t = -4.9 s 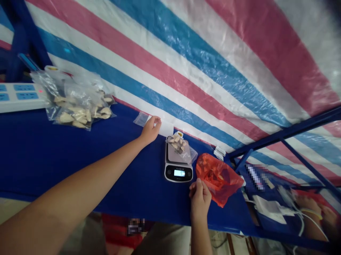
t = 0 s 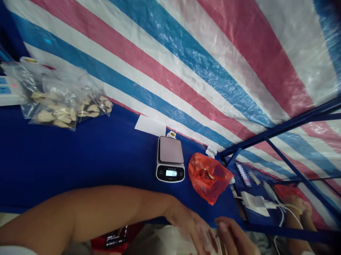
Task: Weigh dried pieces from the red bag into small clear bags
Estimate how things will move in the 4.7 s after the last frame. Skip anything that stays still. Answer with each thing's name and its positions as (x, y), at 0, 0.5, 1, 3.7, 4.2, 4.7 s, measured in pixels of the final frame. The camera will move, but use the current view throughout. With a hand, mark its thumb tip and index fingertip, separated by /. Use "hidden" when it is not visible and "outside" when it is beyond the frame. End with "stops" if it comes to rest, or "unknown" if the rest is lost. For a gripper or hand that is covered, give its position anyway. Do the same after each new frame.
small clear zip bag: (211, 241) (194, 235) (196, 238) (188, 229) (192, 226) (192, 231)
left hand: outside/(210, 253) outside/(212, 247) outside/(212, 245) (208, 239)/(213, 227) (209, 254)/(216, 225) (209, 253)/(213, 224)

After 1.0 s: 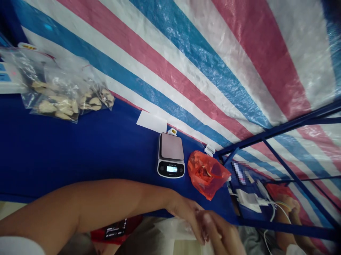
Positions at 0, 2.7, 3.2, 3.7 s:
small clear zip bag: (195, 229) (187, 221) (192, 218) (191, 222)
left hand: (195, 248)/(209, 235) (207, 230)/(211, 220) (209, 243)/(215, 217) (208, 242)/(212, 217)

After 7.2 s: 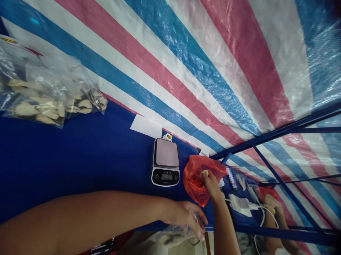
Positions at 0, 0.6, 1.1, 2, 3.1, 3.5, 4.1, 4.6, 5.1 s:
small clear zip bag: (184, 231) (189, 232) (187, 235) (174, 156) (174, 156) (174, 154) (168, 139) (164, 143) (164, 148)
pale dried slice: (205, 173) (209, 219) (198, 222) hidden hidden hidden hidden hidden hidden
left hand: (199, 252)/(206, 228) outside/(206, 219) outside/(209, 220) unknown
right hand: (201, 173)/(202, 176) (207, 226)/(200, 214) (204, 228)/(195, 215) (189, 166)/(186, 168) unknown

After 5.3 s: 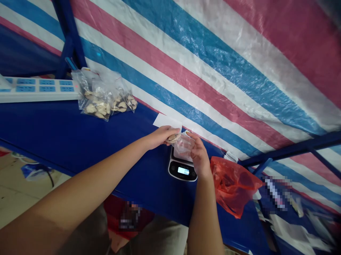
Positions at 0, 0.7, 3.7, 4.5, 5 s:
small clear zip bag: (181, 141) (179, 137) (185, 136) (179, 134) (179, 136)
left hand: (182, 130)/(176, 135) (183, 138)/(181, 132) (182, 133)/(183, 130) (181, 134)/(180, 129) (181, 135)/(180, 130)
right hand: (189, 148)/(187, 135) (180, 144)/(182, 140) unknown

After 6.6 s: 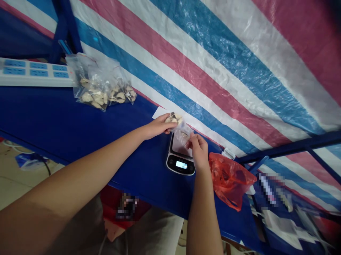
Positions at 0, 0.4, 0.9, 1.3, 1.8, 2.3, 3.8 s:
small clear zip bag: (178, 127) (179, 124) (177, 121) (177, 121) (178, 123) (178, 124) (191, 144)
small dried piece: (188, 142) (195, 144) (208, 144) (211, 147) (205, 150) (205, 149) (219, 157)
left hand: (179, 125)/(176, 122) (178, 122)/(176, 119) (175, 120)/(175, 116) (175, 120)/(174, 118) (176, 122)/(173, 121) (176, 123)/(174, 121) (169, 117)/(167, 109)
right hand: (192, 133)/(191, 144) (196, 134)/(203, 141) (209, 134)/(210, 141) (215, 134)/(212, 145) (213, 133)/(208, 143) (214, 133)/(206, 139) (220, 150)/(220, 150)

